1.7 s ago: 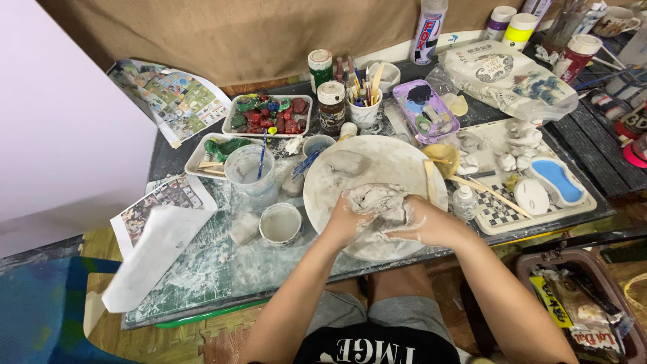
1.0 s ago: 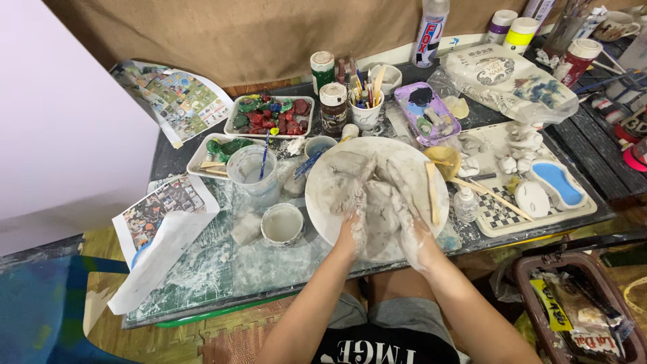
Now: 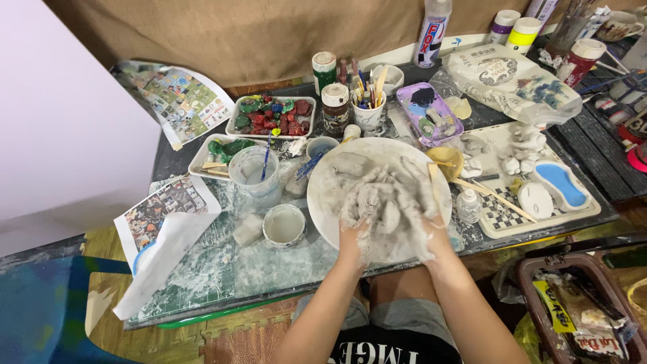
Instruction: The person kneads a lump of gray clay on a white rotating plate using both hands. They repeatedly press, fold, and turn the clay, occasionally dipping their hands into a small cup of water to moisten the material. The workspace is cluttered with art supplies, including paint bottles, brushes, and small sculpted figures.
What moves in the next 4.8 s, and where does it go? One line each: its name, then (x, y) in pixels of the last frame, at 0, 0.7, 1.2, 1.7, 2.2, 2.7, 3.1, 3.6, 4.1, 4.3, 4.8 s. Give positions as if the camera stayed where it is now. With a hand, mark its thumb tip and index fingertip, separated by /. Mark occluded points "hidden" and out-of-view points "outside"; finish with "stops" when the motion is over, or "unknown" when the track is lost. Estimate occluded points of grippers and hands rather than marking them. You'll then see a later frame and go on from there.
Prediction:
large gray clay lump: (380, 205) (381, 201) (375, 200) (377, 202) (405, 199) (404, 197) (409, 204) (391, 220) (411, 206) (390, 200) (400, 211)
left hand: (372, 212)/(359, 188) (376, 216)/(369, 201) (373, 210)/(365, 196) (372, 205)/(354, 193) (399, 243)/(403, 198) (392, 193)/(385, 148) (429, 219)/(414, 159) (373, 187)/(384, 174) (423, 210)/(393, 156) (391, 190)/(378, 158) (414, 222)/(399, 169)
right hand: (405, 202)/(408, 172) (399, 218)/(400, 205) (393, 215)/(396, 202) (407, 199)/(395, 195) (411, 188)/(417, 151) (421, 179)/(402, 153) (412, 201)/(399, 186) (383, 226)/(387, 183) (411, 192)/(406, 166) (388, 217)/(385, 179) (403, 180)/(389, 157)

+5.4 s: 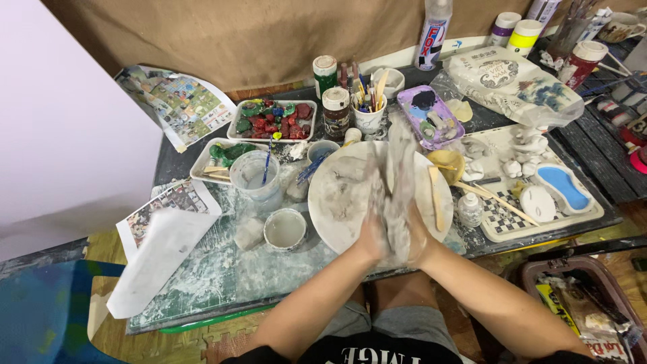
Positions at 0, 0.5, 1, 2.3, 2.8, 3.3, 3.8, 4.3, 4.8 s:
large gray clay lump: (394, 214) (395, 207) (374, 211) (370, 216) (377, 210) (386, 211) (393, 213) (401, 208) (424, 192)
left hand: (397, 216)/(382, 175) (414, 216)/(398, 173) (368, 177)/(372, 141) (387, 185)/(385, 163) (391, 190)/(390, 172) (386, 200)/(376, 185) (395, 201)/(392, 173) (386, 179)/(353, 160) (367, 216)/(377, 214)
right hand: (381, 214)/(385, 174) (395, 187)/(385, 165) (477, 140)/(420, 90) (407, 206)/(394, 180) (390, 235)/(386, 189) (397, 212)/(394, 192) (410, 208)/(393, 186) (421, 199)/(399, 183) (410, 188)/(423, 165)

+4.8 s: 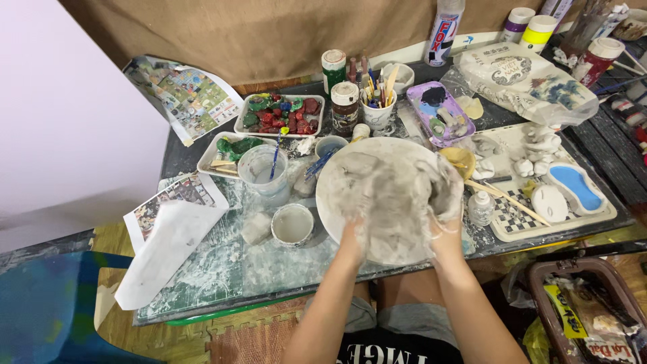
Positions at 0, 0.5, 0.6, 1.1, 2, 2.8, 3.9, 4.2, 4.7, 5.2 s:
large gray clay lump: (435, 189) (394, 201) (391, 204) (392, 206) (401, 207) (375, 202) (381, 195) (378, 198) (375, 199) (381, 194)
left hand: (373, 212)/(383, 210) (373, 208)/(373, 196) (375, 209)/(376, 198) (381, 220)/(377, 208) (389, 228)/(390, 216) (356, 202)/(377, 189) (364, 201)/(379, 192) (361, 201)/(381, 198) (358, 199)/(378, 191) (347, 192)/(377, 176)
right hand: (421, 185)/(434, 162) (420, 200)/(412, 186) (417, 210)/(412, 196) (410, 217)/(410, 198) (408, 197)/(411, 166) (398, 250)/(400, 209) (398, 227)/(400, 212) (396, 232)/(399, 210) (396, 242)/(396, 205) (423, 228)/(441, 192)

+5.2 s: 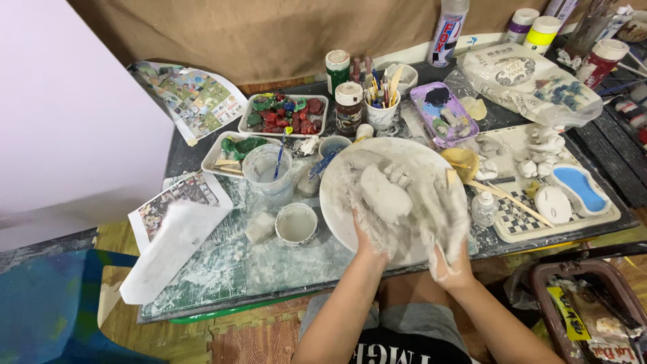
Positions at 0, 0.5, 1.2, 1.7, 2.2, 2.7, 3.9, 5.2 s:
large gray clay lump: (384, 195) (399, 203) (400, 207) (392, 206) (395, 208) (387, 204) (392, 202) (427, 206)
left hand: (350, 193)/(380, 177) (377, 201)/(392, 198) (380, 200)/(389, 197) (362, 195)/(390, 190) (373, 195)/(390, 197) (364, 192)/(384, 185) (366, 192)/(391, 180) (387, 192)/(376, 161)
right hand: (427, 228)/(444, 193) (423, 226)/(420, 211) (414, 223)/(408, 211) (411, 223)/(413, 197) (390, 228)/(404, 187) (413, 251)/(413, 207) (401, 251)/(398, 208) (463, 191)/(432, 193)

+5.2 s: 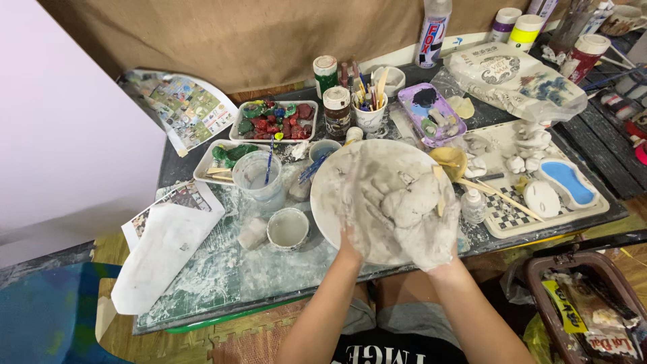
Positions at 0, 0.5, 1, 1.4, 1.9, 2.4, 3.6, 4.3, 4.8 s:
large gray clay lump: (411, 203) (406, 213) (409, 211) (405, 215) (398, 226) (389, 213) (372, 221) (369, 216) (370, 222)
left hand: (371, 191)/(361, 161) (405, 219)/(398, 187) (371, 206)/(353, 192) (391, 217)/(370, 179) (380, 167)/(345, 137) (395, 206)/(378, 176) (364, 209)/(365, 204) (358, 242)/(358, 196) (356, 241)/(358, 219)
right hand: (446, 187)/(415, 191) (419, 198)/(399, 182) (432, 196)/(410, 179) (431, 199)/(401, 180) (420, 209)/(393, 208) (402, 205)/(388, 182) (396, 228)/(390, 208) (398, 238)/(385, 199) (388, 266)/(388, 223)

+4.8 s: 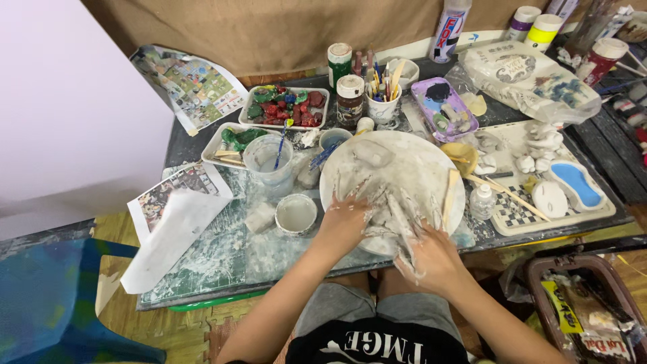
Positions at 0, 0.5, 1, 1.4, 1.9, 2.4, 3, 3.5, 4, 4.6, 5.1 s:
left hand: (367, 230)/(370, 209) (367, 227)/(371, 212) (375, 233)/(376, 208) (376, 233)/(375, 194) (387, 234)/(367, 182) (386, 236)/(354, 174) (380, 236)/(366, 179) (379, 235)/(367, 180) (385, 228)/(368, 177) (375, 221)/(364, 177) (376, 232)/(367, 182)
right hand: (400, 255)/(402, 213) (409, 249)/(418, 194) (404, 251)/(404, 202) (402, 260)/(400, 214) (402, 243)/(400, 200) (399, 242)/(394, 198) (393, 241)/(386, 210) (408, 231)/(400, 198) (409, 232)/(400, 196) (412, 237)/(411, 208) (411, 234)/(405, 204)

